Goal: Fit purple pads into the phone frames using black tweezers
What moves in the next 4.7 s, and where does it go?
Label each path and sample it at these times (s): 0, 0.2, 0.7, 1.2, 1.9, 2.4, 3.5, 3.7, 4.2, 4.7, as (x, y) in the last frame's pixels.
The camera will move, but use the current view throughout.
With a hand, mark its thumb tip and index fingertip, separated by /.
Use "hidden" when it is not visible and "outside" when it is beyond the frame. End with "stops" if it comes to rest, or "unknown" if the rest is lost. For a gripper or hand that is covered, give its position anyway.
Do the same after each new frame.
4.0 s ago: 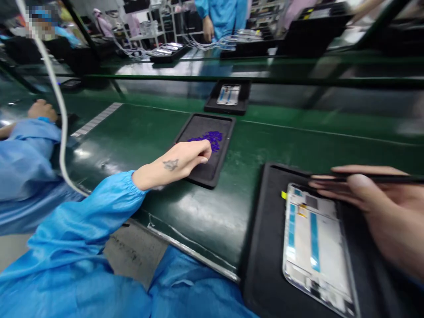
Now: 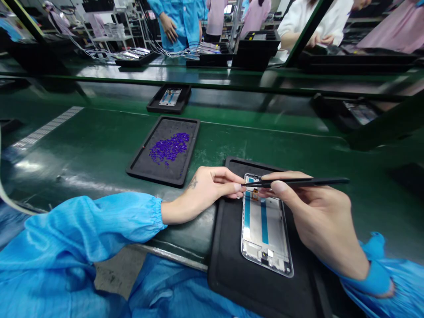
black tweezers: (295, 183) (298, 184) (297, 161) (294, 164) (287, 173) stops
left hand: (249, 186)/(246, 183) (248, 185)/(246, 182) (256, 283)/(262, 247) (244, 248)/(258, 252) (240, 255)/(266, 257) (243, 256)/(268, 262) (251, 250)/(263, 245) stops
right hand: (269, 179)/(263, 180) (271, 180)/(266, 180) (274, 162)/(273, 166) (274, 163)/(274, 167) (267, 171)/(265, 177) (267, 171)/(264, 173) stops

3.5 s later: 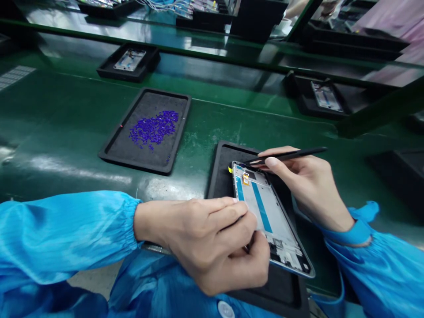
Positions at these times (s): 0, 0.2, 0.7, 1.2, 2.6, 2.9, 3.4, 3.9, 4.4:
black tweezers: (286, 156) (286, 157) (286, 155) (286, 156) (293, 154) (341, 148) (381, 218) (325, 241) (383, 216)
silver phone frame with blue strips: (266, 217) (266, 217) (266, 218) (266, 217) (246, 211) (229, 202) (212, 101) (202, 84) (192, 68)
black foam tray: (256, 226) (256, 226) (256, 226) (256, 226) (248, 223) (230, 212) (212, 106) (212, 64) (192, 72)
silver phone frame with blue strips: (326, 95) (326, 95) (326, 95) (326, 95) (326, 95) (326, 95) (326, 95) (326, 95) (397, 60)
black foam tray with white tape: (321, 96) (321, 96) (321, 96) (321, 96) (321, 96) (321, 96) (321, 96) (321, 96) (303, 85)
left hand: (244, 242)/(257, 238) (244, 242)/(256, 237) (246, 245)/(257, 240) (245, 245)/(258, 239) (249, 261)/(243, 237) (238, 291)/(220, 272) (217, 129)/(216, 122) (254, 95)/(255, 86) (276, 102)/(281, 92)
right hand: (263, 156)/(257, 160) (264, 156)/(259, 157) (264, 157)/(259, 158) (265, 156)/(259, 158) (273, 153)/(266, 154) (331, 141)/(304, 144) (357, 212)/(334, 204) (305, 232)/(293, 227) (349, 206)/(315, 201)

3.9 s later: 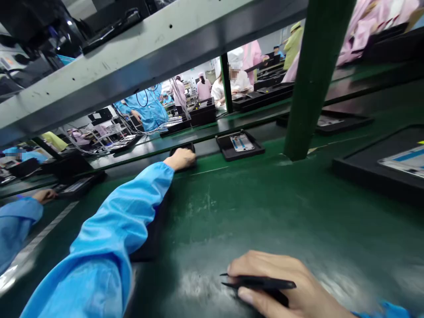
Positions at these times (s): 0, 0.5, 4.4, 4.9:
black tweezers: (258, 283) (263, 238) hidden (223, 204)
silver phone frame with blue strips: (158, 177) (120, 180) stops
black foam tray: (184, 149) (120, 181) stops
silver phone frame with blue strips: (242, 142) (229, 145) (223, 287) (223, 287)
black foam tray with white tape: (240, 145) (229, 148) (208, 289) (208, 289)
left hand: (205, 164)/(204, 158) (222, 161)/(222, 154) (132, 228)/(132, 232) (133, 227)/(134, 233)
right hand: (238, 278)/(230, 277) (239, 238)/(233, 241) unknown

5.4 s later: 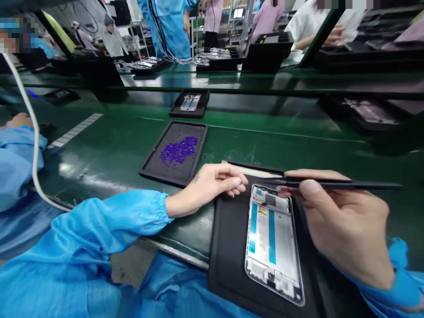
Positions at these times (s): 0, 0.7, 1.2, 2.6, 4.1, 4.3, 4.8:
black tweezers: (302, 180) (298, 189) (297, 187) (302, 173) (288, 184) (290, 185) (289, 180)
left hand: (250, 180)/(246, 183) (252, 186)/(244, 184) (253, 188)/(245, 185) (263, 281)/(258, 237) (267, 296)/(253, 247) (260, 291)/(252, 247) (260, 281)/(253, 246)

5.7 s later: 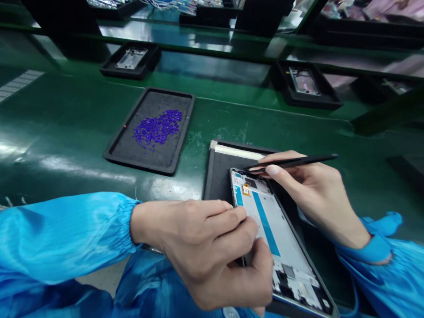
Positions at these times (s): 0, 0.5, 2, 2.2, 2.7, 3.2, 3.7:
black tweezers: (291, 163) (296, 160) outside outside (369, 214) (367, 209) outside
silver phone frame with blue strips: (276, 237) (275, 237) (228, 127) (227, 102) (219, 74) (204, 71) (204, 71)
black foam tray with white tape: (260, 228) (260, 228) (235, 130) (232, 104) (221, 76) (203, 73) (203, 73)
silver phone frame with blue strips: (304, 81) (304, 81) (304, 81) (304, 81) (304, 81) (299, 70) (300, 116)
black foam tray: (305, 85) (305, 85) (305, 85) (305, 85) (305, 85) (300, 78) (301, 128)
left hand: (266, 297)/(249, 237) (266, 298)/(257, 241) (224, 159)/(216, 152) (223, 125)/(219, 117) (222, 89)/(220, 81) (278, 103)/(280, 93) (265, 148)/(264, 140)
right hand: (266, 163)/(256, 172) (269, 161)/(260, 166) (420, 169)/(364, 166) (399, 182)/(348, 175) (351, 211)/(311, 207) (354, 204)/(311, 201) outside

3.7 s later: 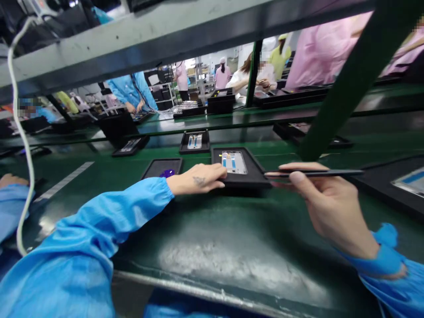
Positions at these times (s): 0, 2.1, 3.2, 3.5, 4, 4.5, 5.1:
black tweezers: (314, 175) hidden (229, 191) (227, 191) (233, 179) (234, 180) (231, 185)
silver phone frame with blue strips: (234, 163) (220, 232) (220, 232) (220, 232) (220, 232) (222, 230) (219, 235)
black foam tray: (238, 169) (223, 241) stops
small purple pad: hidden (202, 201) (200, 202) (200, 202) (214, 193) hidden hidden
left hand: (223, 184)/(222, 180) (203, 197)/(202, 205) (202, 197)/(202, 208) (202, 197)/(202, 209) (210, 218)/(206, 221) (215, 271)/(218, 248) (210, 268)/(212, 251)

